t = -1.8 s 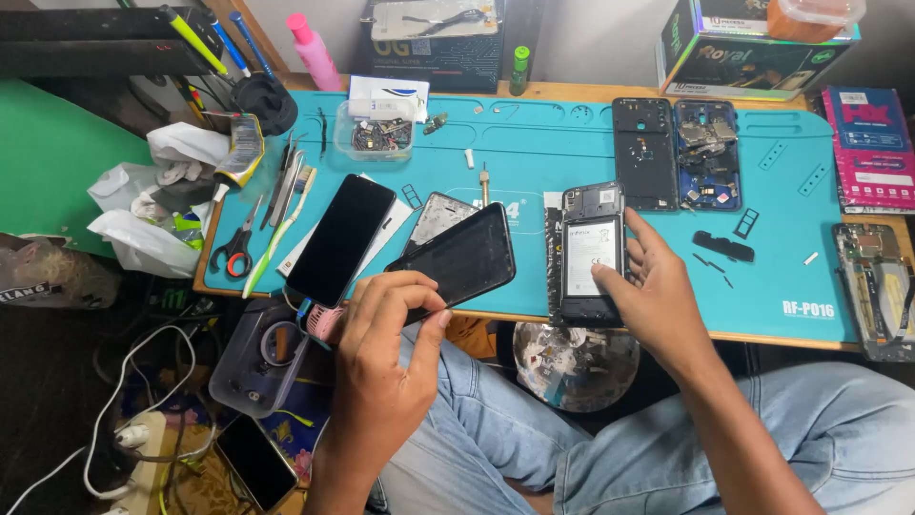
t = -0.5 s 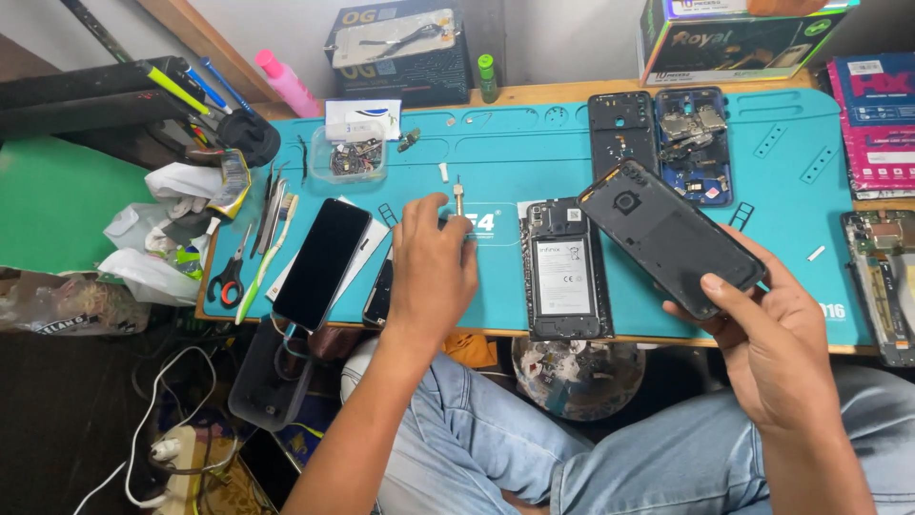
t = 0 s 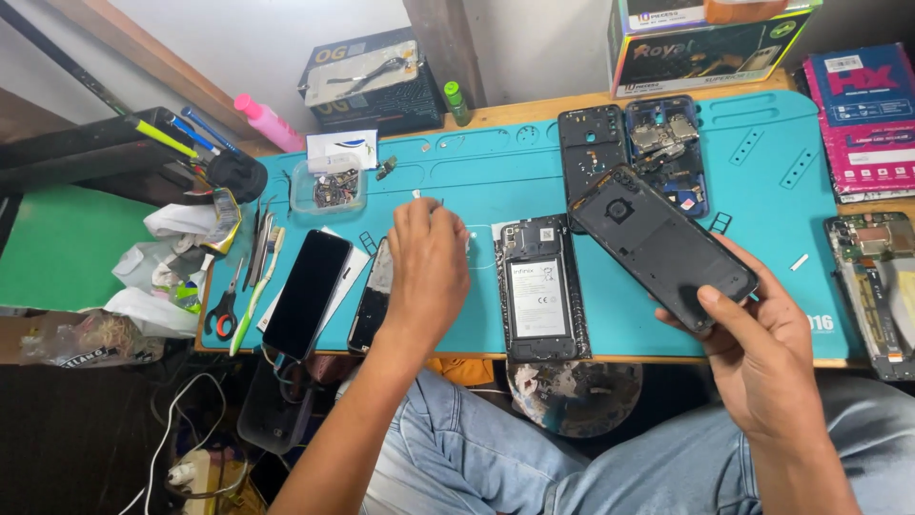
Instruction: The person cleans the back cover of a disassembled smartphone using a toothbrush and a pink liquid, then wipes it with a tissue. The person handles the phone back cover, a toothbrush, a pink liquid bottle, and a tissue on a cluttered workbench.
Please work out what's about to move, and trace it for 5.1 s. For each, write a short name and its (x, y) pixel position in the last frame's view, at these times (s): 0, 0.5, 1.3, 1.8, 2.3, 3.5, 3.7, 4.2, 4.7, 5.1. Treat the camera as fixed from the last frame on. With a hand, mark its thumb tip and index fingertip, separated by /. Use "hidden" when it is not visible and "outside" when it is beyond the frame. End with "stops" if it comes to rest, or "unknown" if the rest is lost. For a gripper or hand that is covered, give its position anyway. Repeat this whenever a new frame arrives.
black phone back cover: (663, 248) (667, 245) (617, 344) (632, 322) (697, 297) (691, 317) (716, 299) (722, 284) (720, 285) (714, 302)
left hand: (457, 232)/(454, 239) (499, 144)/(520, 135) (553, 342)/(564, 317) (536, 387)/(530, 353) (588, 350)/(581, 311) (605, 338)/(615, 336) (603, 340)/(615, 340) (610, 343)/(621, 351) (609, 344)/(618, 350) (588, 328)/(603, 352)
right hand: (704, 290)/(711, 240) (706, 288)/(715, 240) (673, 347)/(601, 320) (575, 381)/(600, 307) (611, 368)/(608, 289) (617, 382)/(643, 321) (621, 374)/(643, 300) (648, 362)/(684, 275) (645, 361)/(679, 281) (628, 375)/(633, 295)

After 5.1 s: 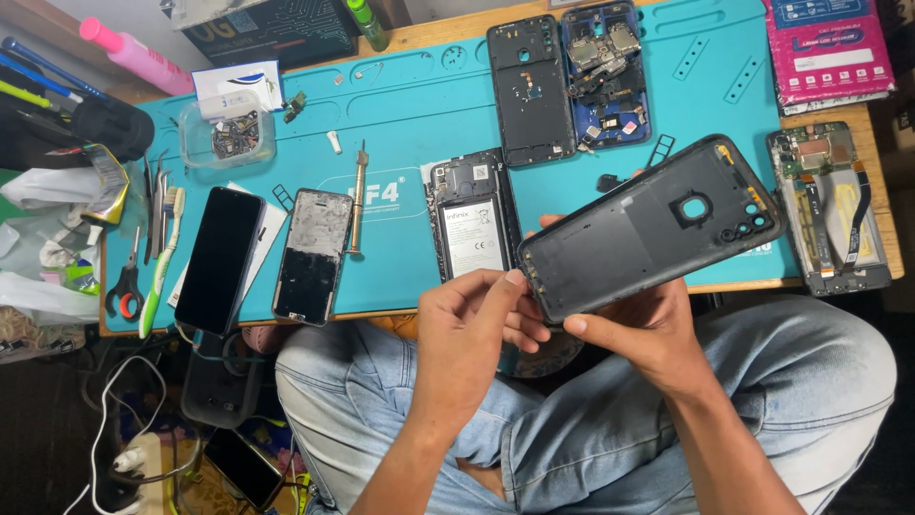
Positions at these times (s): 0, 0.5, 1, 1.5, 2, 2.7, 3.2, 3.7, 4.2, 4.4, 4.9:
black phone back cover: (650, 233) (636, 262) (639, 261) (596, 264) (699, 204) (684, 205) (668, 207) (663, 210) (663, 210) (658, 209) (564, 258)
left hand: (521, 274)/(539, 297) (510, 280)/(531, 286) (519, 304)/(529, 290) (503, 310)/(515, 297) (447, 293)/(459, 291) (465, 318)/(439, 270) (466, 324)/(443, 264) (471, 315)/(439, 269) (472, 316)/(440, 267) (471, 321)/(438, 265) (504, 324)/(506, 300)
right hand: (563, 320)/(568, 233) (553, 332)/(560, 251) (557, 339)/(560, 284) (530, 344)/(532, 307) (614, 281)/(662, 182) (613, 266)/(653, 204) (599, 271)/(637, 196) (594, 275)/(635, 196) (592, 276)/(629, 197) (582, 288)/(625, 204) (582, 332)/(553, 282)

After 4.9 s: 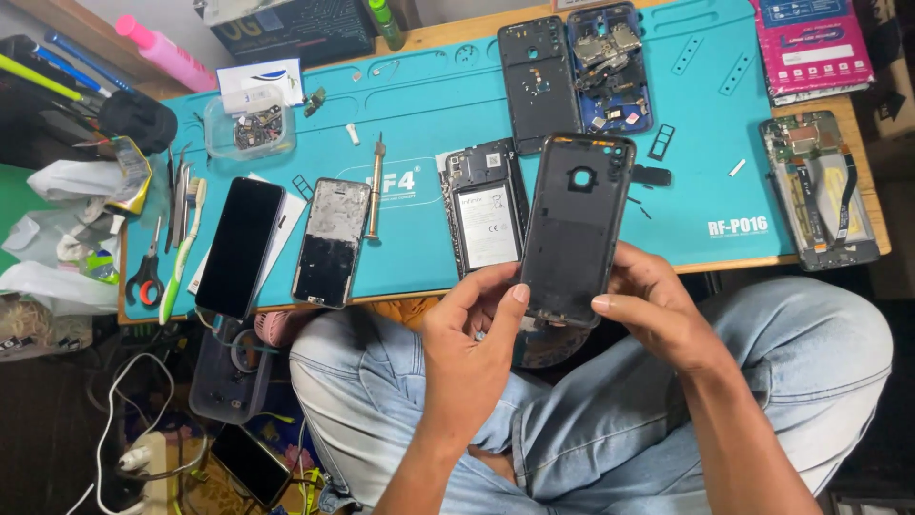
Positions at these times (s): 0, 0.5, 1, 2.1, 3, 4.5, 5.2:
black phone back cover: (576, 229) (566, 224) (630, 248) (567, 249) (598, 240) (476, 263) (550, 244)
white and green toothbrush: (183, 250) (183, 250) (183, 250) (183, 250) (183, 250) (109, 164) (64, 58)
pink liquid bottle: (172, 57) (172, 57) (172, 57) (172, 57) (172, 57) (172, 57) (120, 67)
pink bottle cap: (133, 30) (133, 30) (133, 30) (133, 30) (133, 30) (133, 30) (56, 50)
left hand: (522, 289)/(522, 270) (536, 298)/(530, 283) (610, 319)/(601, 291) (560, 323)/(561, 280) (541, 317)/(534, 282) (119, 185)/(125, 178) (82, 47)/(73, 60)
right hand: (594, 299)/(565, 256) (595, 270)/(585, 210) (635, 268)/(570, 204) (602, 258)/(589, 210) (614, 246)/(617, 216) (494, 232)/(453, 251) (549, 239)/(510, 217)

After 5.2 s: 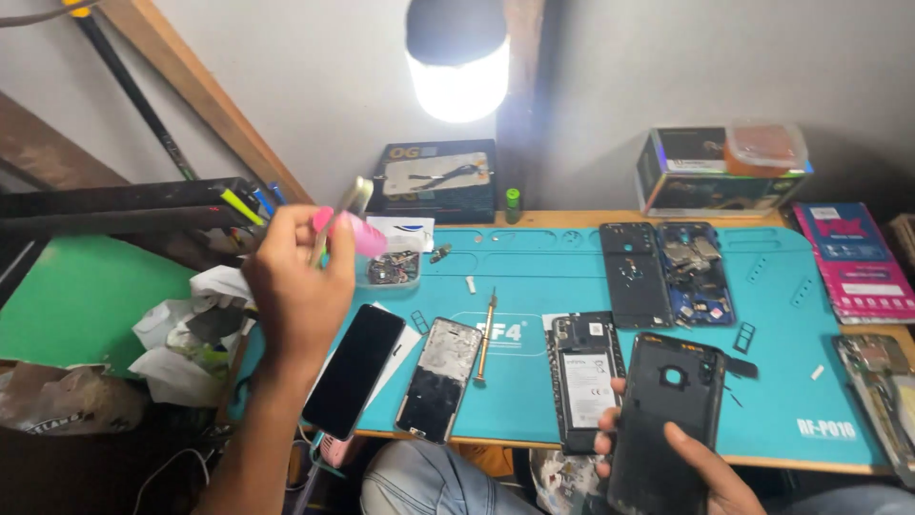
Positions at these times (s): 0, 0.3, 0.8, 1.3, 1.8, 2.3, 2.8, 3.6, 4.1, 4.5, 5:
black phone back cover: (666, 422) (649, 420) (734, 413) (776, 420) (781, 425) (760, 426) (790, 424) outside outside stops
white and green toothbrush: (332, 229) (532, 435) outside (758, 465) (746, 450) (683, 426) (538, 387) (785, 484) (779, 456) (791, 461) (805, 470)
pink liquid bottle: (357, 235) (584, 420) (664, 446) (736, 422) (721, 431) (696, 428) (693, 401) (742, 445) (718, 429) stops
pink bottle cap: (323, 220) (533, 399) (624, 446) (696, 403) (671, 410) (672, 423) (520, 397) stops
left hand: (339, 219)/(328, 226) (547, 419)/(541, 413) (672, 470)/(622, 476) (774, 472)/(741, 362) (739, 445)/(714, 416) (715, 431)/(672, 388) (533, 408)/(521, 389) (769, 472)/(760, 431) (735, 452)/(744, 418) (727, 455)/(754, 419) (730, 460)/(763, 422)
right hand: (670, 419)/(621, 387) (629, 430)/(595, 374) (698, 439)/(675, 379) (757, 426)/(729, 378) (755, 434)/(729, 379) (729, 438)/(709, 378) (752, 426)/(741, 374) outside/(882, 383) outside/(874, 373) stops

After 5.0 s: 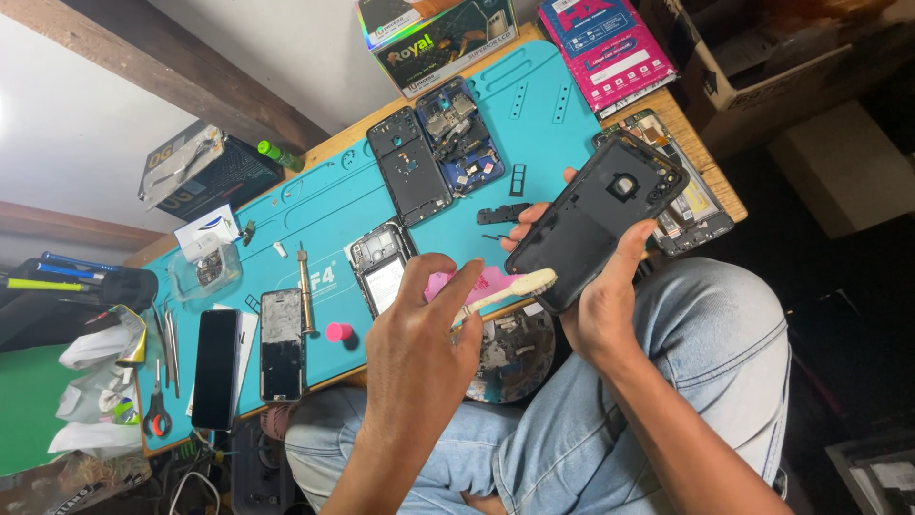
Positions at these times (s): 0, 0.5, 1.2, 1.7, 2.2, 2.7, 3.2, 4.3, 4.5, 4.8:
black phone back cover: (595, 222) (595, 223) (608, 216) (597, 213) (600, 216) (602, 257) (577, 262) (502, 267) (502, 264) (511, 257)
white and green toothbrush: (489, 300) (483, 300) (412, 244) (480, 310) (543, 338) (534, 349) (489, 342) (472, 365) (488, 378) (474, 370)
pink liquid bottle: (475, 288) (472, 286) (440, 241) stops
left hand: (471, 312)/(479, 267) (467, 310)/(479, 269) (454, 250)/(434, 225) (471, 349)/(477, 305) (515, 377)/(533, 336) (518, 410)/(525, 343) (483, 407)/(479, 342) (453, 416)/(464, 358) (465, 433)/(480, 371) (446, 423)/(469, 360)
right hand: (651, 224)/(566, 173) (651, 223)/(567, 172) (659, 219)/(582, 171) (671, 221)/(560, 171) (682, 228)/(565, 174) (661, 274)/(580, 214) (608, 298)/(680, 258) (579, 254)/(483, 231) (582, 246)/(482, 222) (597, 227)/(481, 209)

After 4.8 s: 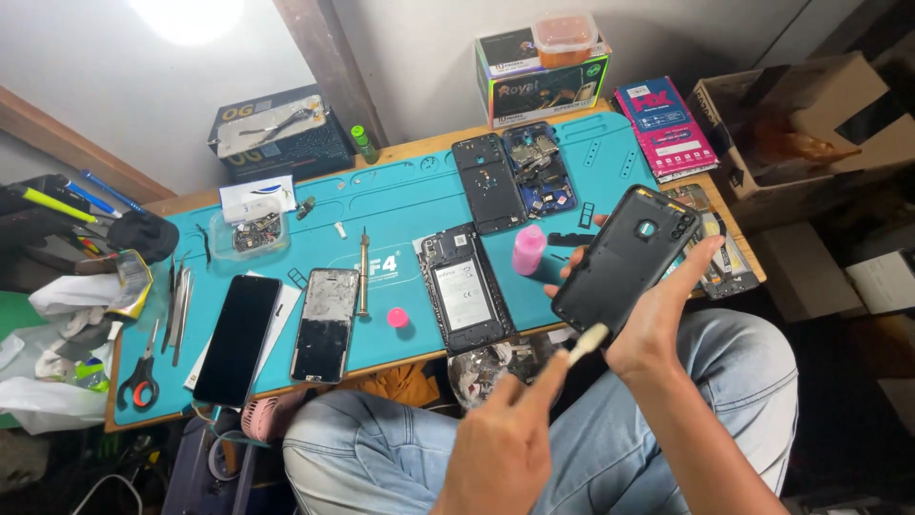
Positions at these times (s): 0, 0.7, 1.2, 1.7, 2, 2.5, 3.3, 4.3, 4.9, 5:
black phone back cover: (626, 263) (639, 261) (630, 279) (650, 284) (644, 279) (644, 276) (641, 277) (620, 275) (604, 274) (604, 275)
white and green toothbrush: (568, 360) (584, 353) (503, 315) (528, 222) (561, 238) (580, 237) (589, 244) (410, 169) (373, 192) (365, 195)
pink liquid bottle: (529, 250) (529, 250) (529, 250) (533, 242) (562, 248) (562, 245) (565, 244) (436, 188) (396, 204) (398, 205)
left hand: (530, 410)/(564, 351) (551, 396)/(575, 348) (522, 330)/(517, 312) (547, 255)/(533, 235) (552, 257)/(571, 227) (539, 255)/(577, 232) (537, 260)/(584, 232) (456, 202)/(439, 177) (415, 216)/(397, 192) (406, 229)/(380, 194)
right hand: (723, 244)/(599, 221) (742, 252)/(622, 216) (715, 231)/(598, 248) (730, 225)/(610, 250) (725, 214)/(596, 248) (722, 213)/(597, 261) (717, 214)/(599, 260) (690, 212)/(575, 244) (664, 209)/(563, 244) (659, 208)/(561, 245)

